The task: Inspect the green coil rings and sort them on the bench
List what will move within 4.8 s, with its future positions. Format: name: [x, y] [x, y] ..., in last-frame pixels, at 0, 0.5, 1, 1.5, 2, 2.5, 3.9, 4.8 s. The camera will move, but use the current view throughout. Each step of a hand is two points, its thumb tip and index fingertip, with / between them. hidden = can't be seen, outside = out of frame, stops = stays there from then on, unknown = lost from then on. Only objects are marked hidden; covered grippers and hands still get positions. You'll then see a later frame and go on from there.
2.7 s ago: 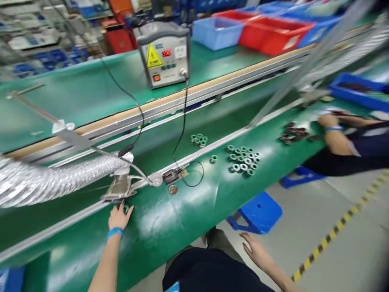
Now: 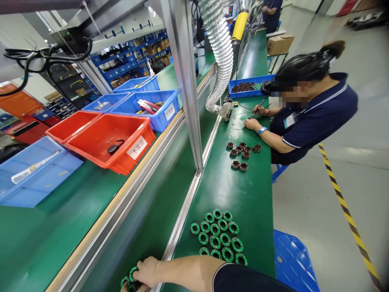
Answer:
right hand: [142, 289]/[139, 278] outside outside unknown

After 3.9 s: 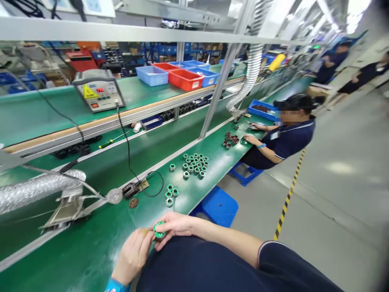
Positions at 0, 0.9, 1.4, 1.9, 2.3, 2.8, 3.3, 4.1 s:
green coil ring: [159, 230] [164, 218] [157, 214] [154, 217] [157, 206] [161, 204] [172, 191] [200, 172]
left hand: [146, 241]/[155, 235] [161, 220]/[162, 221] [155, 217]/[154, 214] [155, 227]/[156, 221] [157, 215]/[155, 210] [156, 216]/[159, 213] [169, 199]/[171, 209] [168, 213]/[165, 222]
right hand: [157, 231]/[150, 235] [163, 217]/[157, 213] [162, 210]/[157, 211] [160, 213]/[155, 219] [161, 208]/[161, 200] [160, 209]/[164, 200] [170, 198]/[173, 192] [197, 173]/[197, 173]

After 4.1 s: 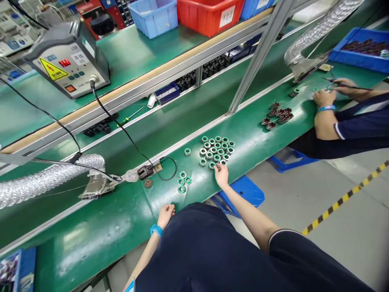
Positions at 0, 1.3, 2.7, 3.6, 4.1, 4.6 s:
green coil ring: [182, 189] [169, 206] [157, 213] [157, 219] [145, 226] [152, 218]
left hand: [176, 204]/[174, 209] [162, 210]/[168, 203] [157, 223]/[150, 211] [146, 236]/[148, 238] [138, 245]/[135, 235] [138, 245]/[144, 234]
right hand: [214, 165]/[216, 163] [163, 219]/[160, 200] [148, 219]/[146, 218] [145, 240]/[152, 223] [132, 235]/[134, 237] [145, 226]/[145, 227]

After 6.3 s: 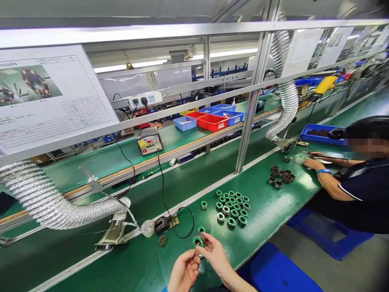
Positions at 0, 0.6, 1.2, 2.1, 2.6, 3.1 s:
green coil ring: [198, 243] [201, 224] [197, 208] hidden hidden [225, 225]
left hand: [195, 249]/[198, 252] [197, 230]/[199, 238] [176, 188]/[177, 199] [150, 146]/[138, 142] [149, 146]/[137, 143] [167, 198]/[164, 196]
right hand: [197, 248]/[198, 236] [200, 228]/[199, 223] [200, 210]/[197, 212] unknown

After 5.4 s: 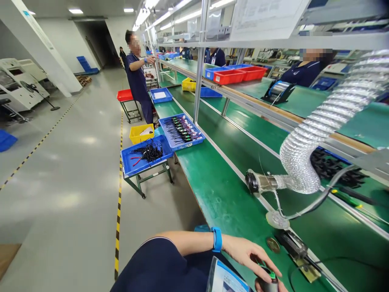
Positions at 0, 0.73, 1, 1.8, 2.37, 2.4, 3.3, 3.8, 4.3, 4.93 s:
green coil ring: [267, 280] [271, 250] [278, 259] [302, 286] [308, 291] outside outside outside outside [318, 291]
left hand: [269, 284]/[283, 281] [284, 270]/[287, 249] [292, 280]/[294, 258] [290, 285]/[304, 290] [307, 291]/[296, 284] outside/[298, 280] [315, 290]/outside outside [306, 281]/[296, 269] outside

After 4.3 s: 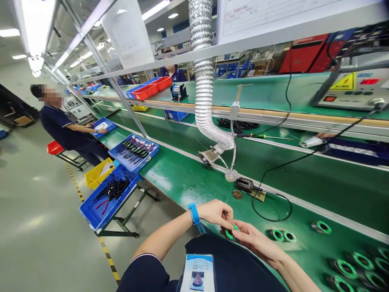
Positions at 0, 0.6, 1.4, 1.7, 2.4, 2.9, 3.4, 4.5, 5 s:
green coil ring: [230, 231] [244, 208] [259, 217] [270, 225] [326, 258] [321, 271] [316, 272] [325, 266] [322, 265]
green coil ring: [277, 235] [277, 235] [277, 235] [277, 235] [277, 235] [277, 235] [277, 235] [269, 225] [275, 238]
left hand: [231, 207]/[228, 204] [243, 217]/[247, 215] [250, 219]/[250, 223] [261, 228]/[260, 232] [322, 259]/[308, 262] [329, 271]/[319, 276] [282, 238]/[280, 232] [269, 237]/[281, 236] [285, 247]/[280, 237]
right hand: [230, 225]/[228, 220] [251, 207]/[243, 206] [260, 222]/[260, 209] [274, 234]/[274, 218] [325, 264]/[328, 249] [327, 276]/[324, 263] [316, 278]/[309, 260] [334, 268]/[322, 255] [290, 244]/[282, 235]

